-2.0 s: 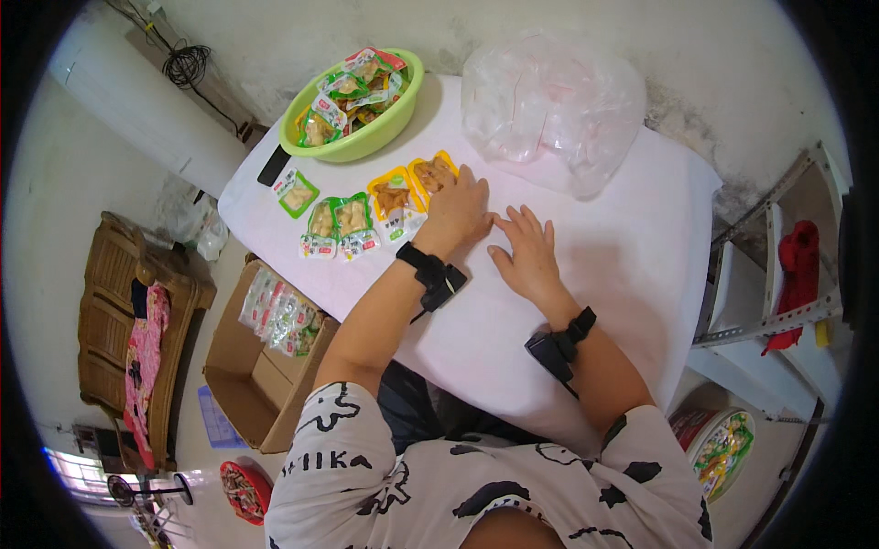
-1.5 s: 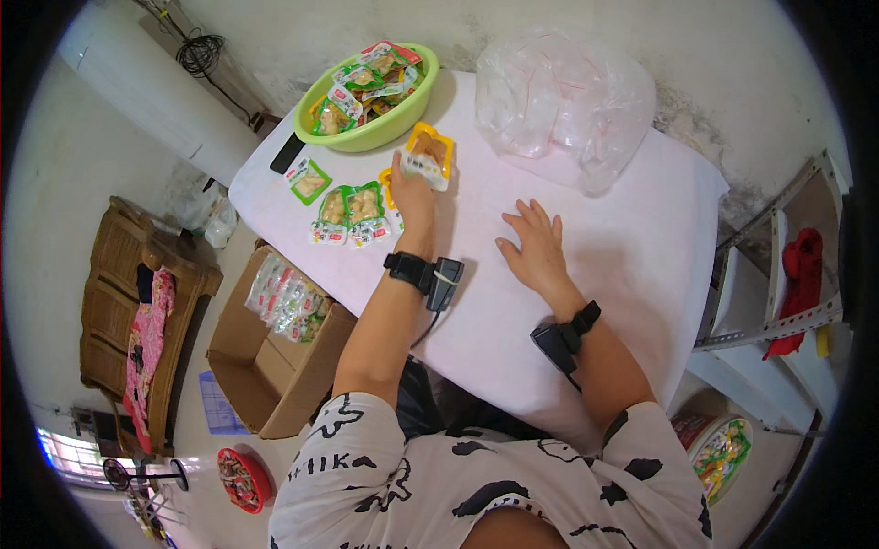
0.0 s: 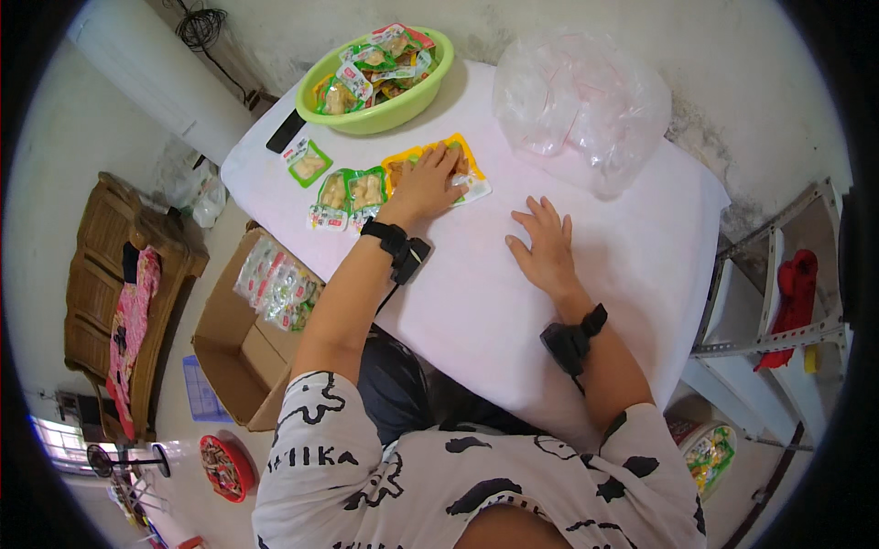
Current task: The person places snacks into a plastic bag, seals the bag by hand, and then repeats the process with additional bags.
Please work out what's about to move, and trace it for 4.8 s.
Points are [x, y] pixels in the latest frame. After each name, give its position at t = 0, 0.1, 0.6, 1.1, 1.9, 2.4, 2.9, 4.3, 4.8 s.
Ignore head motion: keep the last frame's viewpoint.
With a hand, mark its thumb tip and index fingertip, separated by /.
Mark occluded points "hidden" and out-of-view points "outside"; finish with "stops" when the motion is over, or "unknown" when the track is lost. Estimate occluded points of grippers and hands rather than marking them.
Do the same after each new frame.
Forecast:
left hand: [463, 190]/[452, 151] [459, 193]/[447, 152] [439, 270]/[426, 234] [478, 181]/[465, 149] [483, 187]/[468, 150] [481, 193]/[475, 163] [480, 188]/[478, 166] [472, 188]/[461, 157] [438, 191]/[422, 168]
right hand: [511, 242]/[516, 217] [510, 243]/[515, 217] [517, 238]/[520, 215] [470, 137]/[474, 138] [461, 135]/[476, 139] [446, 135]/[461, 139] [434, 149]/[451, 150] [456, 142]/[454, 135] [442, 148]/[440, 146]

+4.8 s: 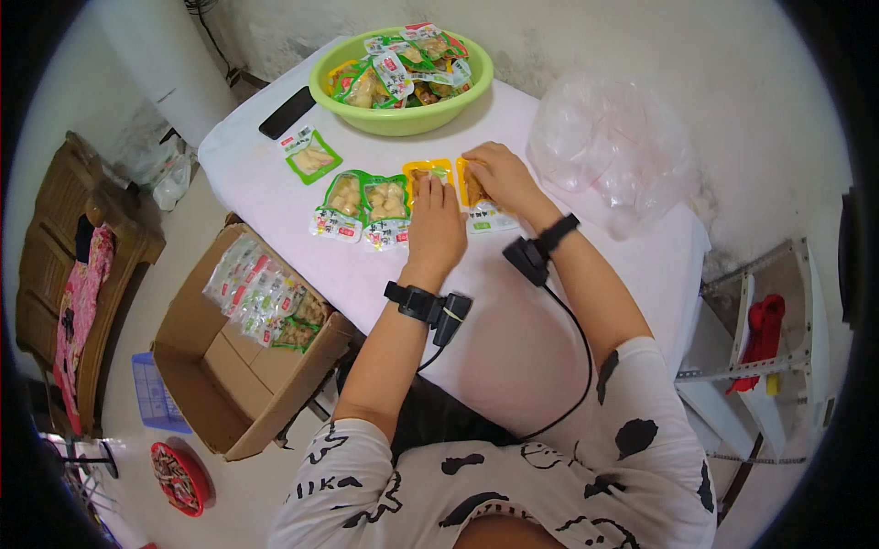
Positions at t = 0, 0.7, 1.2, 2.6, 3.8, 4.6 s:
left hand: [462, 211]/[449, 184] [470, 218]/[452, 183] [472, 215]/[458, 181] [473, 303]/[469, 278] [475, 313]/[475, 298] [478, 315]/[478, 299]
right hand: [472, 167]/[468, 163] [441, 161]/[439, 165] [454, 152]/[449, 152] [575, 204]/[586, 186] [584, 160]/[590, 123] [621, 114]/[620, 109]

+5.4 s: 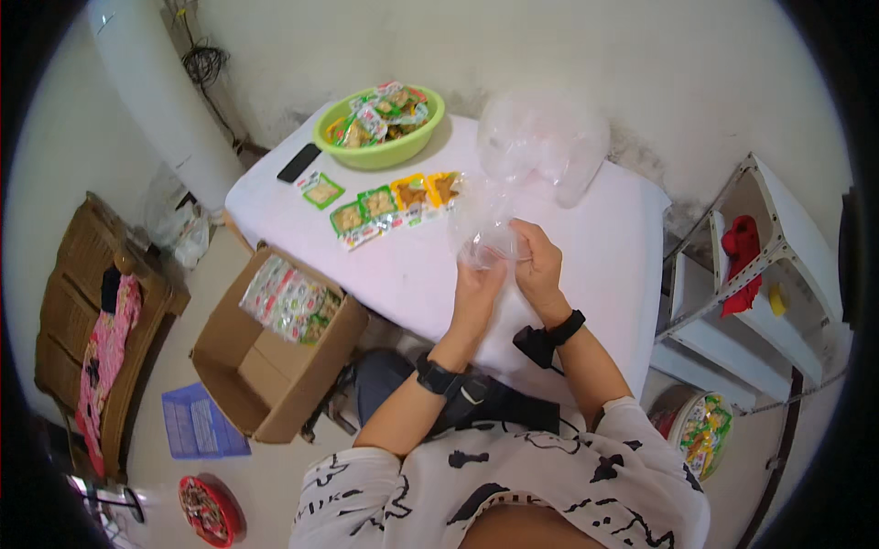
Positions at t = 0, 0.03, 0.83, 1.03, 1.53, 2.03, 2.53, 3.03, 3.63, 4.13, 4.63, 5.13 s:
clear zip bag: [485, 222] [482, 228] [455, 321] [462, 337] [466, 344] [495, 348] [617, 353] [598, 353] [591, 320] [591, 302] [570, 310] [579, 326]
left hand: [502, 265]/[485, 239] [495, 261]/[478, 238] [393, 296]/[393, 280] [411, 310]/[414, 293] [419, 323]/[416, 304] [446, 323]/[449, 313] [565, 329]/[574, 328] [553, 325]/[559, 326] [544, 303]/[548, 299] [540, 273]/[543, 278] [547, 255]/[551, 257] [547, 250]/[556, 259]
right hand: [527, 234]/[518, 220] [523, 240]/[513, 227] [537, 350]/[520, 303] [504, 312]/[498, 275] [518, 282]/[515, 283] [557, 292]/[552, 293] [640, 361]/[637, 347] [629, 355]/[627, 341] [618, 307]/[615, 296] [622, 282]/[623, 285] [595, 278]/[597, 285] [637, 325]/[638, 318]

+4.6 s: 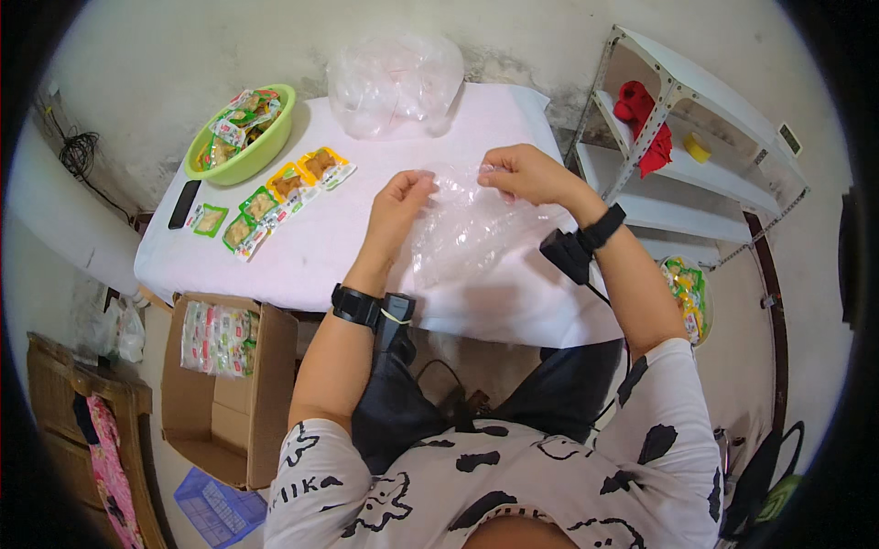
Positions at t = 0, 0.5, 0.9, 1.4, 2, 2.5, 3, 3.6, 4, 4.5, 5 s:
clear zip bag: [474, 222] [494, 236] [487, 222] [474, 233] [480, 211] [480, 204] [473, 206] [478, 214] [479, 213] [479, 228] [478, 237]
left hand: [426, 178]/[434, 180] [429, 177]/[443, 183] [408, 178]/[422, 180] [407, 188]/[416, 193] [417, 203]/[423, 214] [412, 202]/[415, 209] [451, 248]/[448, 209] unknown
right hand: [485, 180]/[492, 187] [554, 212]/[552, 205] [550, 190]/[547, 197] [535, 183]/[532, 192] [548, 167]/[540, 173] [543, 196]/[546, 183] [529, 194]/[531, 179] [470, 292]/[475, 245] [523, 266]/[535, 236] [441, 232]/[441, 201] [495, 211]/[497, 183]

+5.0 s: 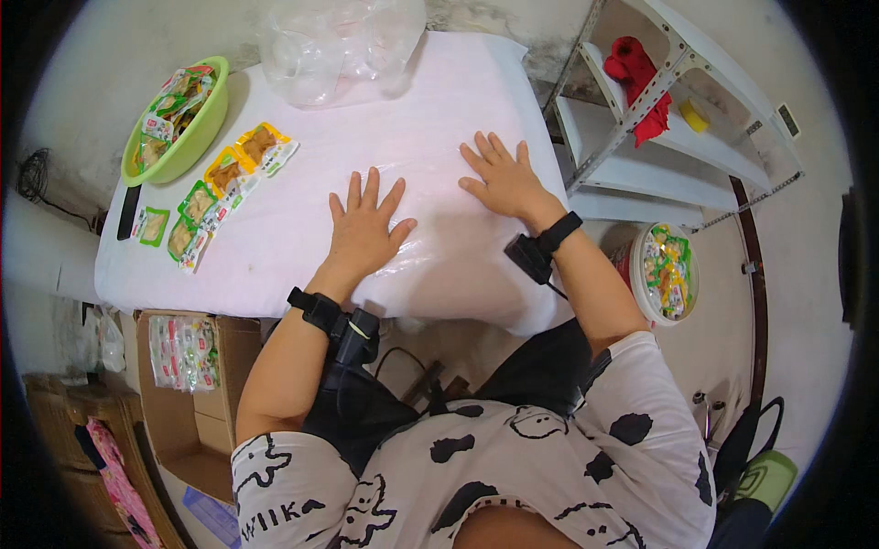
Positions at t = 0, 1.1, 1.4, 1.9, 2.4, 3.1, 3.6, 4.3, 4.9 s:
clear zip bag: [446, 213] [428, 213] [424, 207] [427, 207] [432, 193] [408, 215] [418, 213] [420, 220] [438, 184]
right hand: [466, 183]/[468, 148] [431, 193]/[426, 161] [480, 165]/[478, 137] [492, 164]/[476, 137] [492, 198]/[494, 175] [396, 196]/[395, 158] [431, 174]/[440, 134] [457, 234]/[455, 191] [468, 252]/[468, 230]

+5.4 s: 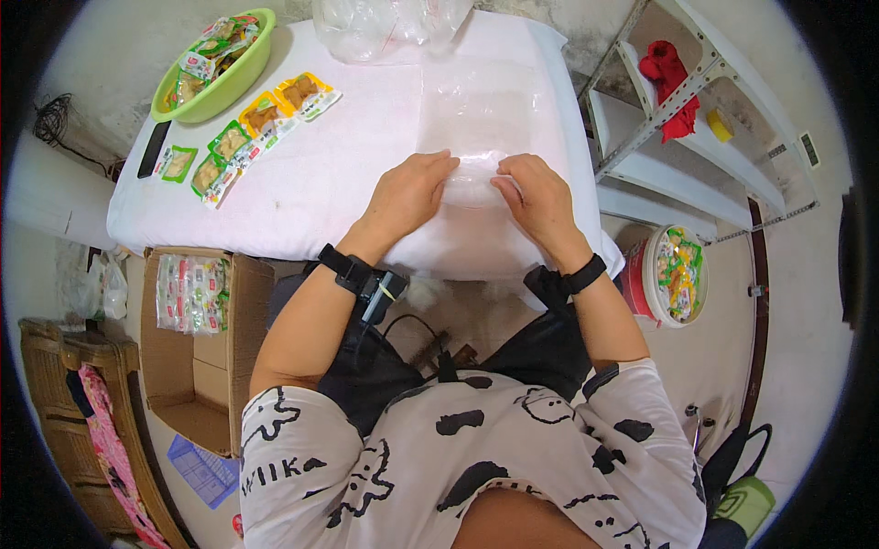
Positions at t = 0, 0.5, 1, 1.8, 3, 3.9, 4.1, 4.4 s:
clear zip bag: [478, 135] [467, 121] [469, 128] [435, 117] hidden hidden [457, 166] [458, 130]
green snack packet: [233, 144] [233, 144] [233, 144] [233, 144] [236, 144] [267, 107] [382, 107] [481, 232]
left hand: [444, 184]/[456, 161] [420, 153]/[444, 123] [409, 142]/[430, 105] [391, 147]/[398, 113] [462, 169]/[458, 133] [453, 173]/[461, 153] [426, 168]/[438, 140] [417, 170]/[428, 140]
right hand: [501, 181]/[507, 173] [520, 147]/[512, 125] [506, 163]/[498, 132] [485, 152]/[471, 133] [263, 144]/[283, 131] [294, 103]/[301, 89] [439, 109]/[436, 89] [514, 236]/[511, 220]

